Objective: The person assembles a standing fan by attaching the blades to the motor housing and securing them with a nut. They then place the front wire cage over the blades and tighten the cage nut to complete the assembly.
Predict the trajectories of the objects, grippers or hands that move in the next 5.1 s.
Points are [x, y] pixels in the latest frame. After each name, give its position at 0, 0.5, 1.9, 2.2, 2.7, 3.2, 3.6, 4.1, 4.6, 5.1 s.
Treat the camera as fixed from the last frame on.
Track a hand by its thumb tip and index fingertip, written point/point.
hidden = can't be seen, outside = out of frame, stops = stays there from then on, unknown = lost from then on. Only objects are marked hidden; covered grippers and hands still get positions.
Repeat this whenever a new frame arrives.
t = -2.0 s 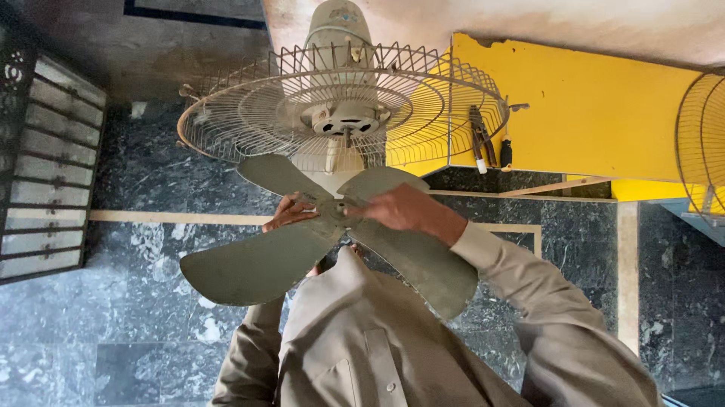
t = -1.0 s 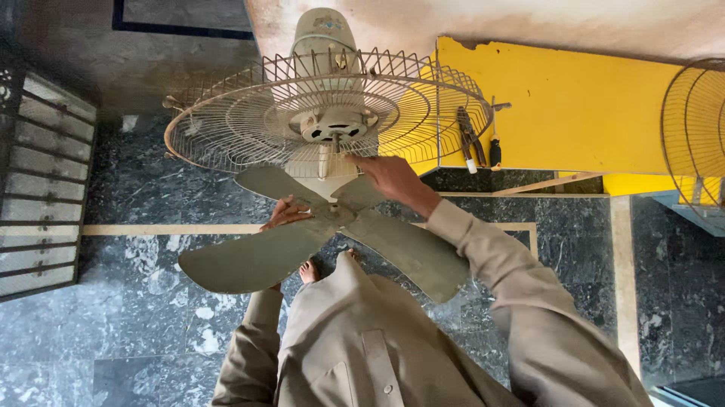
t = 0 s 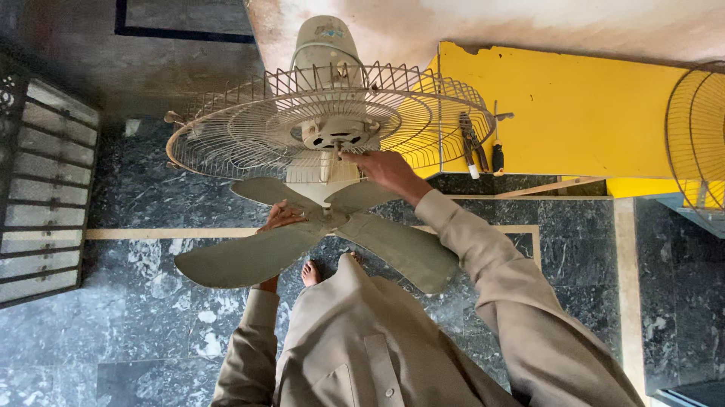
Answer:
grey four-blade fan propeller: [326, 218] [335, 206] [336, 172] [336, 172] [335, 170] stops
left hand: [292, 225]/[291, 208] [308, 214]/[306, 202] [313, 176]/[312, 169] stops
right hand: [364, 167]/[344, 153] [390, 206]/[390, 181] [350, 185]/[368, 160] [349, 185]/[366, 163] [348, 183]/[365, 162] [349, 180]/[364, 156] [348, 179]/[363, 162] stops

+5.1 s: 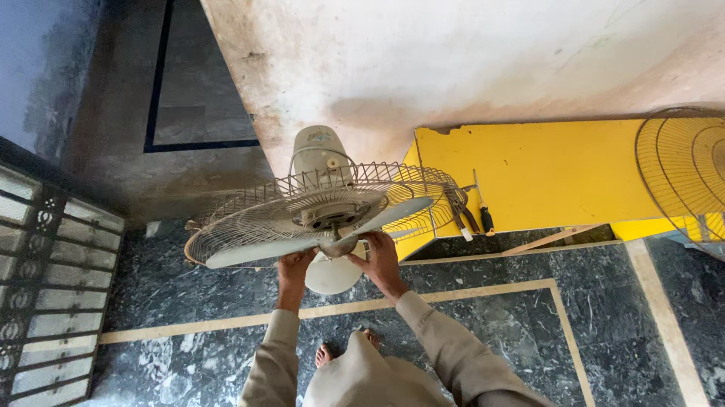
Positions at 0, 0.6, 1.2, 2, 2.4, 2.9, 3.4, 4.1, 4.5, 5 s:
left hand: [316, 251]/[313, 244] [316, 251]/[312, 245] [318, 250]/[313, 250] [315, 248]/[309, 242] [312, 250]/[305, 245] [310, 250]/[303, 246] [313, 245]/[307, 243] [309, 245]/[303, 243] [311, 245]/[302, 249] [312, 258]/[297, 247]
right hand: [348, 256]/[361, 235] [348, 256]/[361, 237] [348, 254]/[360, 235] [351, 274]/[363, 273] [336, 298]/[345, 291] [334, 307]/[343, 298] [331, 302]/[333, 290] [319, 285]/[327, 278] [353, 263]/[367, 261] [352, 263]/[351, 233]

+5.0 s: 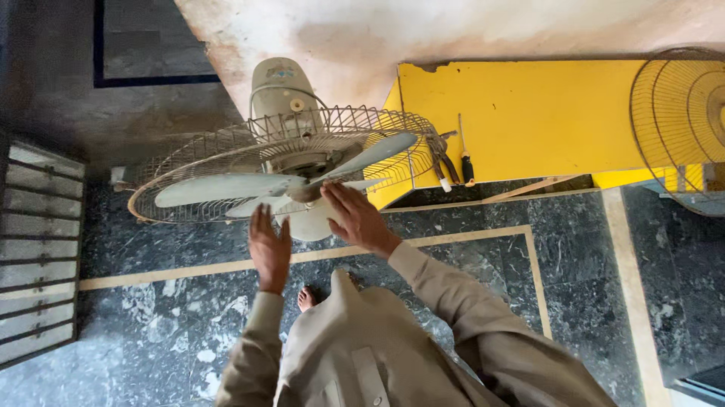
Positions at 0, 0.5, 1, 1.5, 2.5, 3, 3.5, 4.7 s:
black and yellow screwdriver: [466, 156] [466, 156] [466, 156] [466, 156] [464, 153] [517, 159] [383, 170] [334, 156]
left hand: [285, 214]/[268, 203] [331, 224]/[310, 190] [391, 227]/[379, 191] [446, 223]/[439, 186] [461, 206]/[451, 171] [422, 210]/[409, 174] [350, 213]/[324, 181] [299, 194]/[297, 164]
right hand: [328, 221]/[326, 188] [327, 233]/[332, 195] [390, 228]/[409, 193] [458, 198]/[479, 174] [463, 172]/[471, 155] [516, 180]/[524, 158] [408, 184]/[397, 162] [351, 165]/[349, 140]

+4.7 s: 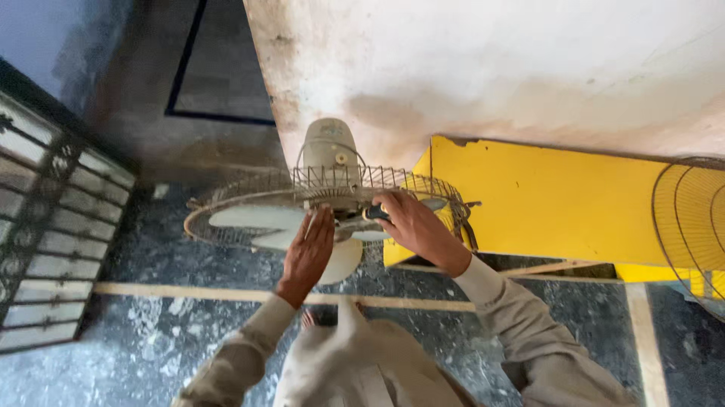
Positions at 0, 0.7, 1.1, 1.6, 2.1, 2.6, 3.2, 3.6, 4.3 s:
black and yellow screwdriver: [366, 214] [353, 211] [354, 212] [353, 212] [352, 210] [353, 210] [352, 210] [351, 212] [343, 208]
left hand: [327, 239]/[330, 212] [319, 238]/[328, 215] [320, 243]/[329, 218] [318, 239]/[327, 216] [317, 240]/[328, 217] [318, 241]/[329, 218] [317, 240]/[327, 216] [320, 240]/[329, 218] [324, 236]/[325, 226]
right hand: [379, 223]/[380, 202] [364, 225]/[367, 204] [364, 223]/[369, 202] [362, 224]/[370, 207] [363, 221]/[370, 203] [363, 219]/[369, 200] [362, 222]/[372, 194] [358, 223]/[366, 203] [343, 220]/[351, 197]

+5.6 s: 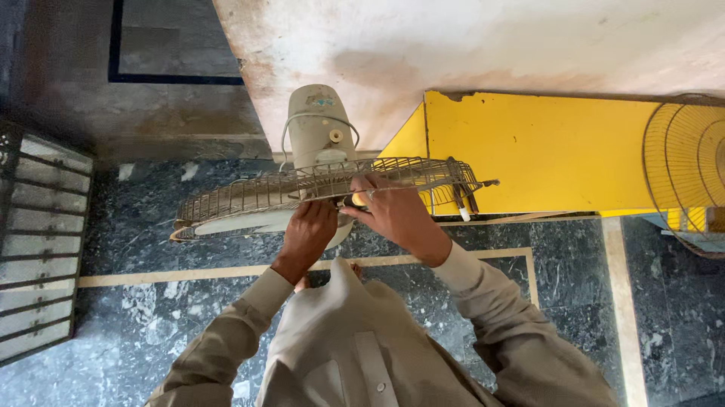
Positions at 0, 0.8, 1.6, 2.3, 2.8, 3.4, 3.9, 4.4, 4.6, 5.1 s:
right hand: [346, 212]/[360, 190] [347, 212]/[362, 174] [352, 220]/[359, 192] [347, 212]/[370, 175] [347, 211]/[368, 171] [346, 226]/[355, 194] [355, 216]/[358, 195] [340, 213]/[340, 214] [341, 213]/[333, 223] [335, 203]/[344, 212]

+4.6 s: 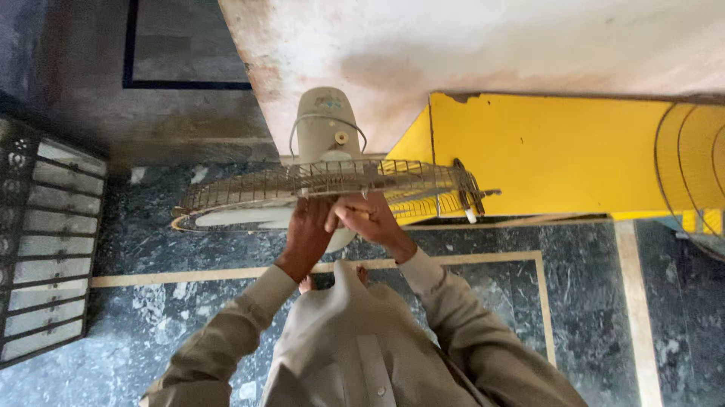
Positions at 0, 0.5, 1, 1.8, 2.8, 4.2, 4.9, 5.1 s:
black and yellow screwdriver: [356, 210] [358, 206] [358, 202] [356, 192] [362, 205] [395, 209] [397, 227] [398, 227]
left hand: [326, 217]/[328, 202] [321, 220]/[321, 219] [328, 217]/[330, 212] [325, 213]/[324, 214] [334, 220]/[337, 215] [331, 207]/[329, 206] [334, 219]/[338, 208] [330, 223]/[335, 213]
right hand: [342, 214]/[335, 224] [337, 204]/[346, 213] [340, 191]/[341, 200] [341, 190]/[350, 206] [343, 198]/[347, 209] [382, 188]/[376, 199] [409, 238]/[412, 217] [406, 240]/[409, 217]

